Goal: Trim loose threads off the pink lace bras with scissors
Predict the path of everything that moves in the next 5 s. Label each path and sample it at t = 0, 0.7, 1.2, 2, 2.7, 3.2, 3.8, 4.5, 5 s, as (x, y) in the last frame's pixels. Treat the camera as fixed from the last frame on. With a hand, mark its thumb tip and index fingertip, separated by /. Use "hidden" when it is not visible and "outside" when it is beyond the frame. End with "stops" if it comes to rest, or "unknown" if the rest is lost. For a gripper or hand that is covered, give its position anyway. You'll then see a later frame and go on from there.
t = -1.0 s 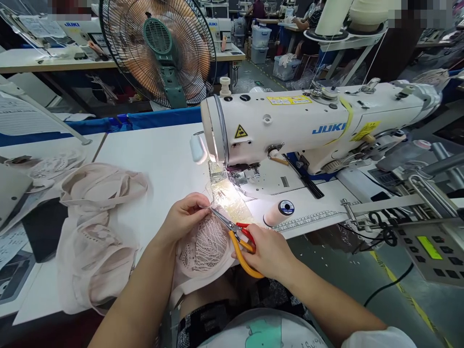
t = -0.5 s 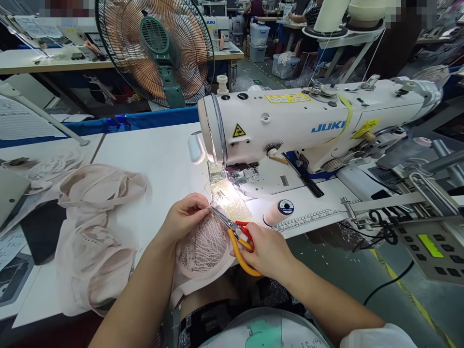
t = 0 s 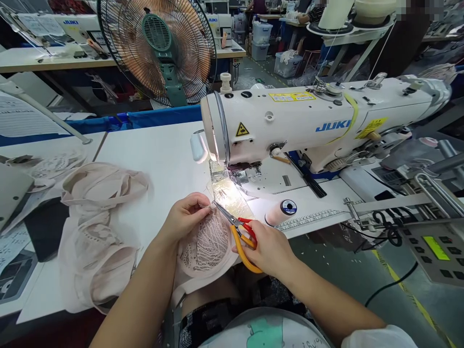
pink lace bra: (204, 248) (205, 248) (205, 249) (206, 248) (208, 246) (205, 247) (204, 256) stops
orange and red scissors: (240, 231) (244, 230) (240, 232) (245, 232) (270, 235) (275, 217) (283, 191) stops
left hand: (212, 208)/(211, 211) (211, 209)/(209, 211) (213, 209)/(211, 213) (212, 208)/(211, 211) (211, 206)/(211, 207) (211, 206)/(208, 208) (211, 214)/(208, 210) stops
right hand: (235, 248)/(248, 236) (239, 246)/(251, 232) (237, 248)/(251, 238) (239, 251)/(253, 238) (273, 242)/(276, 241) unknown

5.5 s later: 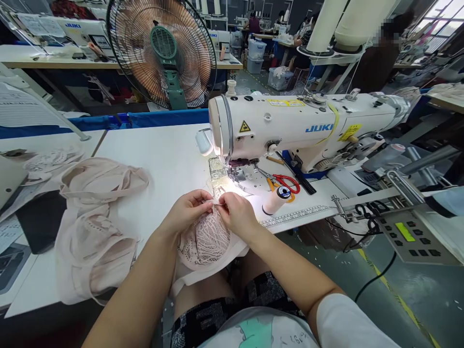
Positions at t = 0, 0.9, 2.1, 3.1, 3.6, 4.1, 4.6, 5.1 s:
pink lace bra: (205, 243) (208, 246) (207, 250) (207, 249) (208, 249) (213, 232) stops
left hand: (216, 205)/(213, 202) (216, 203)/(213, 207) (216, 211)/(214, 213) (214, 210)/(214, 211) (214, 210)/(214, 211) (215, 192)/(211, 193) stops
right hand: (219, 207)/(218, 206) (215, 200)/(220, 202) (257, 180)/(254, 186) (231, 192)/(228, 192) (227, 211)/(221, 215) (222, 190)/(217, 193) (221, 192)/(215, 195) (221, 194)/(215, 197)

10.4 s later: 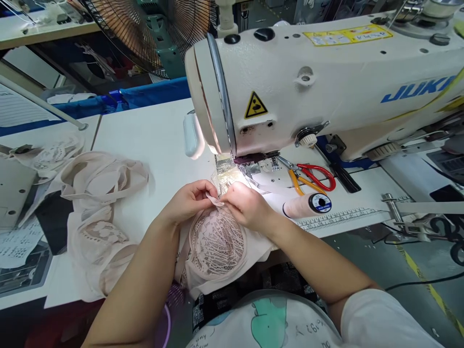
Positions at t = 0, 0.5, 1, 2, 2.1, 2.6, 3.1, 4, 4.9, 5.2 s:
pink lace bra: (219, 246) (216, 257) (212, 260) (215, 257) (214, 258) (215, 258) (216, 258) (217, 259) (218, 256) (219, 256)
left hand: (220, 201)/(216, 199) (214, 213)/(214, 216) (214, 215)/(215, 215) (219, 211)/(217, 213) (220, 210)/(218, 212) (218, 212)/(217, 212) (218, 213)/(217, 212) (217, 211)/(214, 215) stops
right hand: (226, 203)/(220, 204) (224, 208)/(220, 210) (219, 210)/(220, 210) (220, 208)/(223, 207) (220, 208)/(223, 206) (221, 208)/(222, 206) (221, 209)/(223, 207) (223, 210)/(222, 208) stops

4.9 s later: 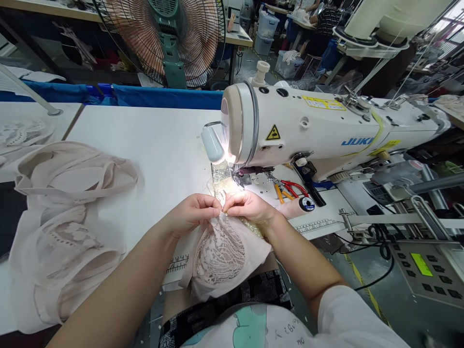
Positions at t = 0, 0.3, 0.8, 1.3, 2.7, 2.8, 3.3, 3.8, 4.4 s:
left hand: (224, 213)/(217, 220) (225, 214)/(218, 219) (223, 211)/(218, 215) (224, 209)/(219, 213) (223, 205)/(218, 209) (223, 204)/(218, 209) (223, 206)/(220, 211) stops
right hand: (225, 214)/(223, 214) (225, 215)/(223, 214) (221, 211)/(221, 208) (219, 217)/(219, 206) (279, 241)/(276, 246) (287, 249)/(284, 252) (241, 224)/(238, 229) (228, 221)/(225, 225) (228, 220)/(227, 225)

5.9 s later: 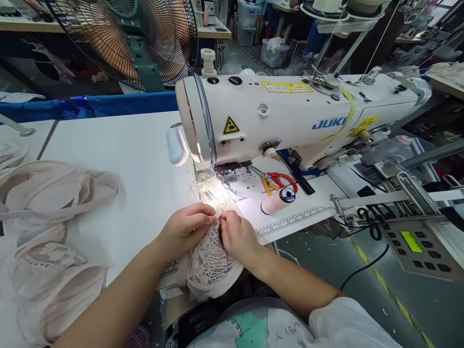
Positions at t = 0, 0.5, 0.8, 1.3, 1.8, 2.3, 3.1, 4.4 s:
pink lace bra: (212, 263) (210, 259) (202, 255) (197, 249) (202, 247) stops
left hand: (210, 222)/(214, 229) (211, 219)/(213, 223) (203, 209)/(198, 225) (197, 202)/(201, 205) (199, 202)/(204, 205) (201, 202)/(203, 206) (201, 201)/(203, 202) (197, 201)/(197, 203)
right hand: (224, 220)/(220, 219) (223, 220)/(219, 219) (211, 216)/(207, 216) (203, 206)/(201, 207) (208, 205)/(204, 209) (209, 205)/(205, 209) (209, 204)/(204, 207) (209, 206)/(200, 206)

